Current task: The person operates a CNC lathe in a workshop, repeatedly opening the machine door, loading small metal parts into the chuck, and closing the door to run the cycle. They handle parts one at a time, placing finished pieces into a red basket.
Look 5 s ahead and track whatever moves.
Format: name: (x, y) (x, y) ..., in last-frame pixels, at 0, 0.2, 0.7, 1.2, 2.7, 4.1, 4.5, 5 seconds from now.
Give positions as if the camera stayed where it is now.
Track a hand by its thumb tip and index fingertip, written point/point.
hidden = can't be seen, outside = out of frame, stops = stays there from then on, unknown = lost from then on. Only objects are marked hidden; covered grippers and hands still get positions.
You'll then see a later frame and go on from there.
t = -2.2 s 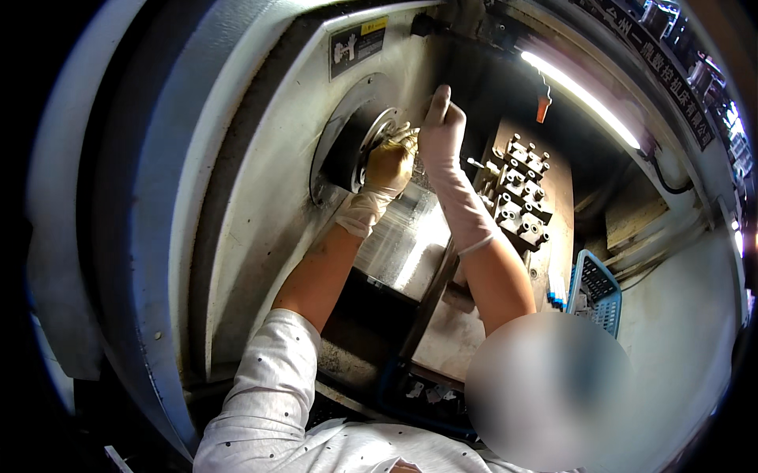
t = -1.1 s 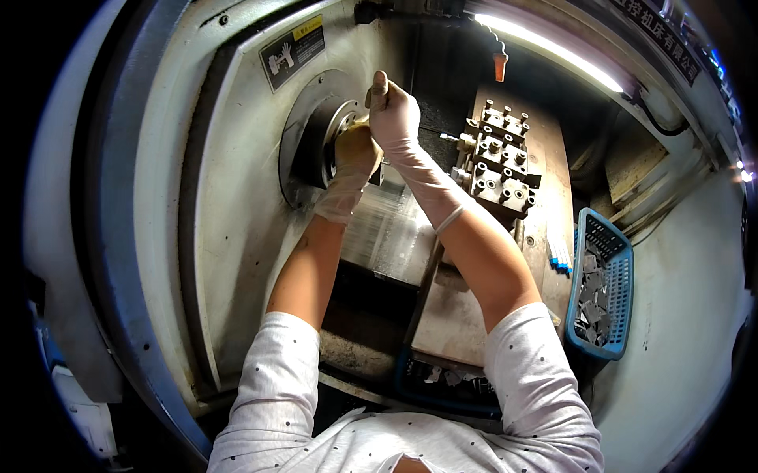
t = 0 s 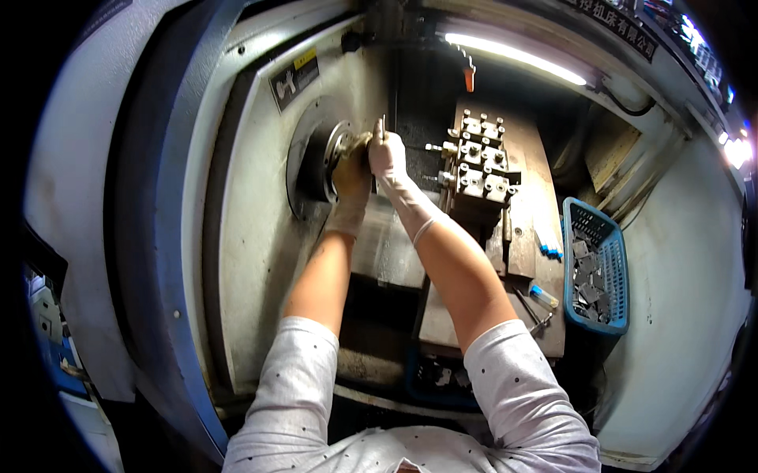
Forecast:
metal hex key: (381, 130) (383, 153) (474, 291) (482, 319) hidden hidden hidden hidden
left hand: (368, 150)/(370, 138) (375, 150)/(373, 139) (366, 174)/(382, 159) (104, 354)/(53, 349) unknown
right hand: (375, 124)/(374, 141) (374, 142)/(378, 153) (491, 296)/(482, 285) (467, 404)/(462, 397) unknown

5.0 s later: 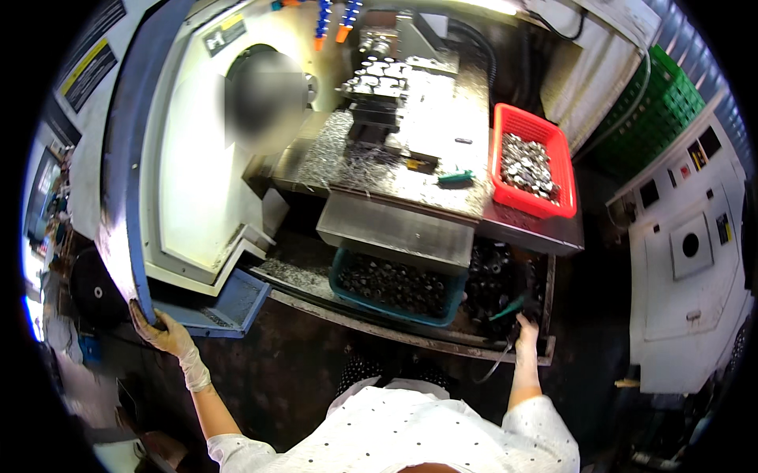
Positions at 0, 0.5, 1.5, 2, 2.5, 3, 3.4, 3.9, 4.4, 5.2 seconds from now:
air blow gun with green trigger: (516, 310) (313, 141) (297, 125) (310, 118) (511, 297) hidden hidden hidden hidden hidden
small metal ring: hidden hidden hidden hidden hidden hidden hidden hidden (396, 403) (374, 393)
left hand: (149, 310)/(131, 302) (158, 308)/(139, 299) (157, 310)/(139, 302) (158, 302)/(140, 293) (150, 306)/(131, 300) (149, 311)/(127, 307) (399, 248)/(378, 228) (574, 252)/(577, 232) (625, 350)/(648, 335) (622, 340)/(640, 327)
right hand: (519, 314)/(524, 306) (320, 120)/(309, 135) (302, 108)/(288, 123) (314, 105)/(297, 120) (510, 290)/(508, 288) (411, 279)/(408, 275) (420, 296)/(419, 290) (421, 292)/(418, 285) (408, 392)/(399, 394) (379, 381)/(369, 388)

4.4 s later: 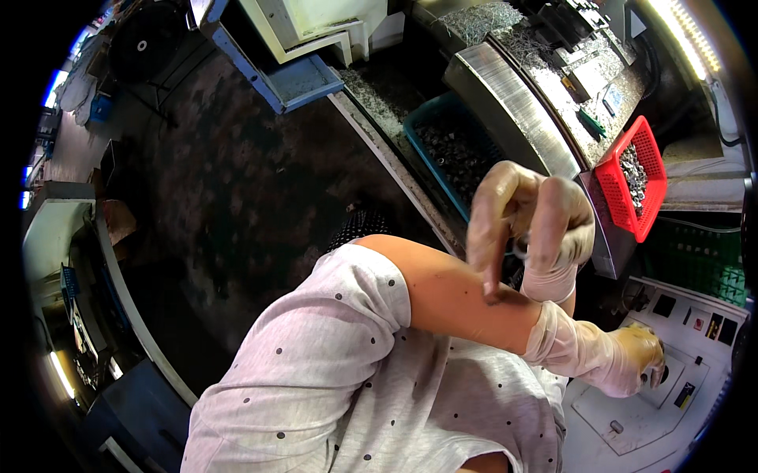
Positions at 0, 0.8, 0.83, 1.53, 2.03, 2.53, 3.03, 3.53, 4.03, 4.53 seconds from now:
small metal ring: (521, 246) (492, 214) (489, 210) (470, 138) (488, 120) (503, 88) outside outside hidden hidden
left hand: (629, 379)/(650, 381) (643, 363)/(659, 365) (643, 361)/(658, 364) (645, 348)/(661, 351) (639, 349)/(659, 351) (469, 56)/(485, 25) (227, 17)/outside (234, 33)/(218, 10) (189, 27)/(158, 9) unknown
right hand: (557, 237)/(536, 236) (512, 205)/(487, 208) (497, 202)/(478, 204) (495, 146)/(480, 137) (480, 136)/(477, 121) (497, 93)/(501, 81) outside outside outside outside

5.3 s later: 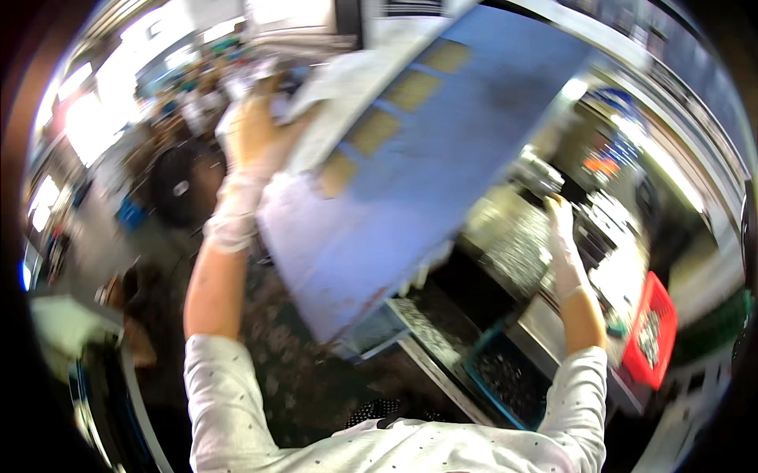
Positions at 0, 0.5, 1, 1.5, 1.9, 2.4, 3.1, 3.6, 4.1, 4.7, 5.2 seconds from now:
left hand: (322, 104)/(287, 68) (410, 367)/(383, 311) unknown
right hand: (550, 201)/(553, 195) (538, 452)/(537, 442) unknown

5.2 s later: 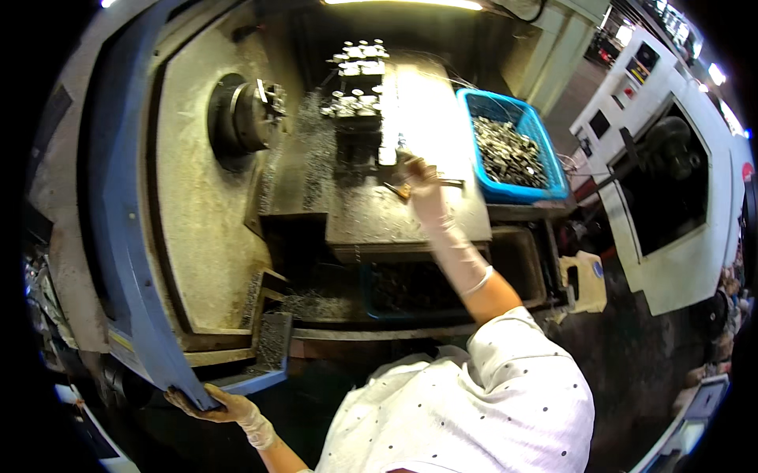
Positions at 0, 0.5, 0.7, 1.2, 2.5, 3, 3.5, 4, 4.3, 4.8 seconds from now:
small dark metal blank: hidden hidden hidden (405, 304) (297, 111) hidden hidden hidden hidden hidden
left hand: (199, 387)/(173, 394) (195, 377)/(165, 391) (193, 377)/(166, 391) (199, 383)/(169, 398) (215, 386)/(188, 400) (219, 379)/(190, 389) (107, 309)/(55, 309) (92, 264)/(47, 272) (237, 425)/(210, 429) unknown
right hand: (403, 163)/(403, 153) (492, 251)/(490, 244) (448, 281)/(446, 277) (409, 301)/(396, 297) (293, 111)/(293, 116) (271, 86)/(272, 85) (269, 84)/(288, 80) (289, 349)/(280, 338) (275, 347)/(271, 347) (329, 358)/(327, 350)

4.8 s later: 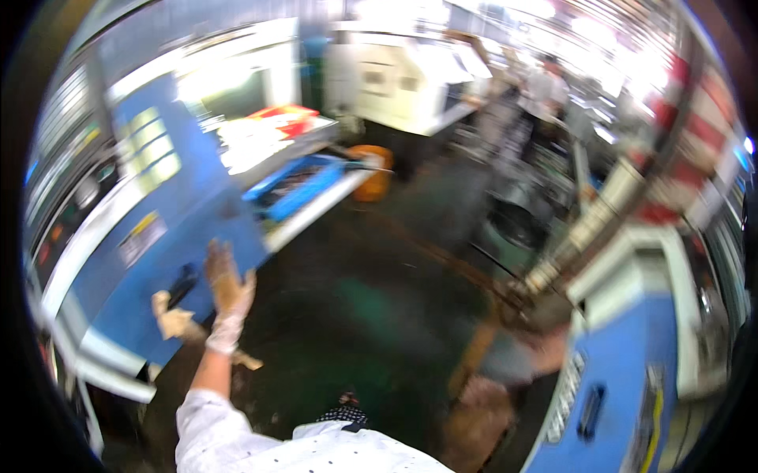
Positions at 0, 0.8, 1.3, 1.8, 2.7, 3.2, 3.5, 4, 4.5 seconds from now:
shiny elongated metal part: hidden hidden hidden (176, 177) (288, 119) hidden hidden hidden hidden
black air blow gun with hose: hidden hidden hidden hidden hidden hidden (357, 185) (367, 172) (219, 155)
left hand: (248, 272)/(226, 243) (255, 239)/(223, 228) (257, 225)/(230, 228) (257, 219)/(229, 222) (234, 221)/(213, 217) (223, 231)/(206, 231) (220, 228)/(205, 222) (229, 225)/(211, 215) (235, 221)/(219, 211)
right hand: (518, 454)/(520, 452) (231, 166)/(227, 167) (163, 165)/(165, 161) (171, 182)/(172, 180) (289, 122)/(286, 116) (347, 190)/(342, 183) (358, 179)/(352, 173) (375, 176)/(368, 168) (217, 152)/(215, 163)

